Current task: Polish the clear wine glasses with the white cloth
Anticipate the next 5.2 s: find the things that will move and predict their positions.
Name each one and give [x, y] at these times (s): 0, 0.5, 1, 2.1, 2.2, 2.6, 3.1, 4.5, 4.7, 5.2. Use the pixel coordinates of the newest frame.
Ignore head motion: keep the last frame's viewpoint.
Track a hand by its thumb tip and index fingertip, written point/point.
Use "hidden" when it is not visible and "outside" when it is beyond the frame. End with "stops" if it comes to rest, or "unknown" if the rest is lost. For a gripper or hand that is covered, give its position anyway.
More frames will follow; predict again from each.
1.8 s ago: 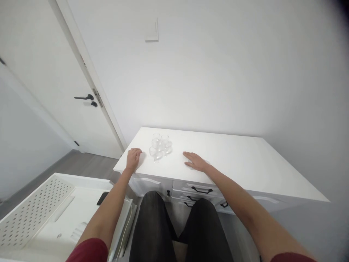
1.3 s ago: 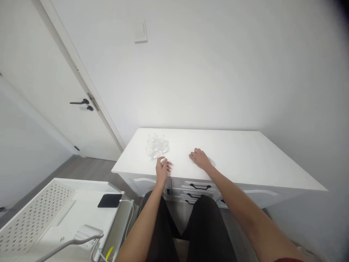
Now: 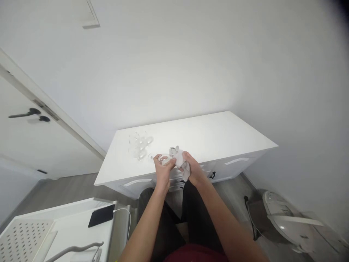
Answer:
white cloth: [181, 160] [174, 178] [183, 169] [194, 180] [195, 181] [189, 176] [196, 178] [212, 201] [213, 197] [203, 187]
clear wine glass: [162, 159] [154, 166] [161, 165] [162, 164] [161, 164] [163, 164] [180, 173] [195, 191] [201, 190] [192, 186]
left hand: [174, 157]/[162, 155] [164, 167]/[150, 159] [170, 166]/[156, 159] [174, 167]/[159, 156] [172, 165]/[157, 156] [175, 166]/[158, 156] [190, 176]/[183, 166] [197, 197]/[194, 194] [196, 197]/[198, 188] [189, 187]/[190, 183]
right hand: [181, 153]/[179, 156] [177, 165]/[176, 167] [191, 163]/[188, 161] unknown

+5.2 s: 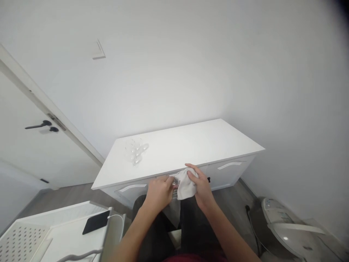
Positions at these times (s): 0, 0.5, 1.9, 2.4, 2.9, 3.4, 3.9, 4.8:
white cloth: [185, 184] [184, 186] [195, 185] [196, 205] [196, 206] [201, 210] [197, 179] [204, 181]
clear wine glass: [177, 184] [176, 185] [180, 187] [186, 203] [189, 206] [190, 202] [182, 185] [175, 181]
left hand: [173, 185]/[175, 182] [172, 187]/[175, 182] [175, 195]/[173, 198] [180, 211]/[177, 213] [180, 208]/[177, 214] [182, 205]/[181, 211] [173, 192]/[172, 197] [173, 189]/[168, 205]
right hand: [188, 171]/[185, 165] [186, 173]/[184, 171] [204, 173]/[201, 174] [187, 213]/[190, 207] [188, 206]/[192, 209] [199, 205]/[195, 205] [201, 187]/[196, 167] [206, 171]/[206, 164]

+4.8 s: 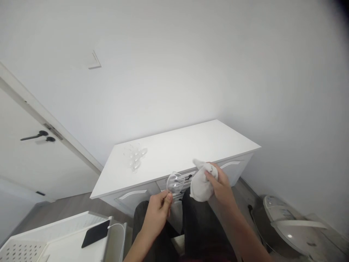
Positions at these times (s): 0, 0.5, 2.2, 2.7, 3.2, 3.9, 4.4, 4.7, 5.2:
white cloth: [202, 183] [179, 194] [182, 185] [185, 202] [182, 202] [180, 203] [180, 199] [182, 242] [174, 237]
clear wine glass: [174, 185] [163, 180] [172, 184] [174, 195] [181, 186] [182, 184] [184, 183] [172, 207] [168, 204]
left hand: [173, 193]/[169, 209] [178, 192]/[176, 187] [176, 193]/[176, 206] [182, 200]/[182, 215] [182, 199]/[185, 211] [183, 200]/[183, 209] [171, 198]/[175, 196] [176, 206]/[178, 193] [176, 198]/[173, 196]
right hand: [204, 173]/[204, 166] [178, 195]/[178, 185] [184, 191]/[182, 185] [183, 189]/[180, 184] unknown

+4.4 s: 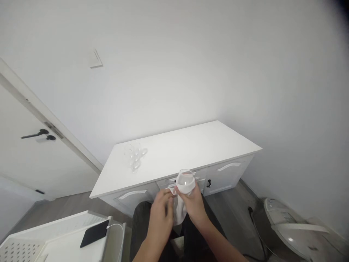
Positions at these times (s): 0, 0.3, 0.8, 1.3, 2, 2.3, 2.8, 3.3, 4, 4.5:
white cloth: [181, 200] [182, 243] [175, 239] [188, 204] [182, 245] [177, 229] [190, 206] [182, 243] [197, 202] [184, 242]
clear wine glass: [185, 183] [172, 208] [169, 205] [168, 198] [171, 225] [174, 198] [171, 201] [171, 214] [162, 199] [174, 215]
left hand: [172, 199]/[176, 196] [176, 206]/[179, 194] [176, 199]/[174, 197] [171, 191]/[170, 188] [176, 231]/[177, 231] [183, 196]/[181, 194] [175, 191]/[176, 193] [178, 197]/[178, 198] [163, 191]/[165, 193] [176, 209]/[179, 209]
right hand: [175, 188]/[180, 181] [166, 235]/[168, 221] [157, 223]/[164, 213] [169, 199]/[167, 193] outside/[168, 248] [167, 212]/[167, 204] [172, 203]/[169, 195] [169, 250]/[168, 233] [193, 189]/[193, 191] [171, 222]/[171, 222]

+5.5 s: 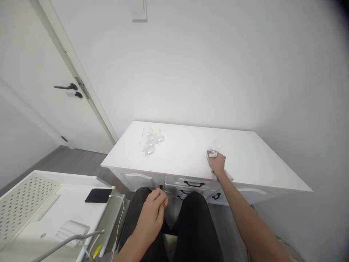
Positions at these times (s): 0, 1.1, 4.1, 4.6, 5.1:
white cloth: [218, 167] [214, 161] [208, 250] [214, 252] [207, 244]
clear wine glass: [215, 148] [205, 140] [224, 146] stops
clear wine glass: [148, 148] [148, 148] [189, 210] [184, 219] [190, 217]
left hand: [160, 201]/[164, 210] [152, 166]/[149, 164] [203, 231]/[198, 210] [201, 236]/[194, 214] [203, 243]/[199, 227]
right hand: [209, 151]/[209, 155] [202, 144]/[209, 142] outside/[214, 230] [212, 258]/[214, 219] [204, 240]/[211, 200]

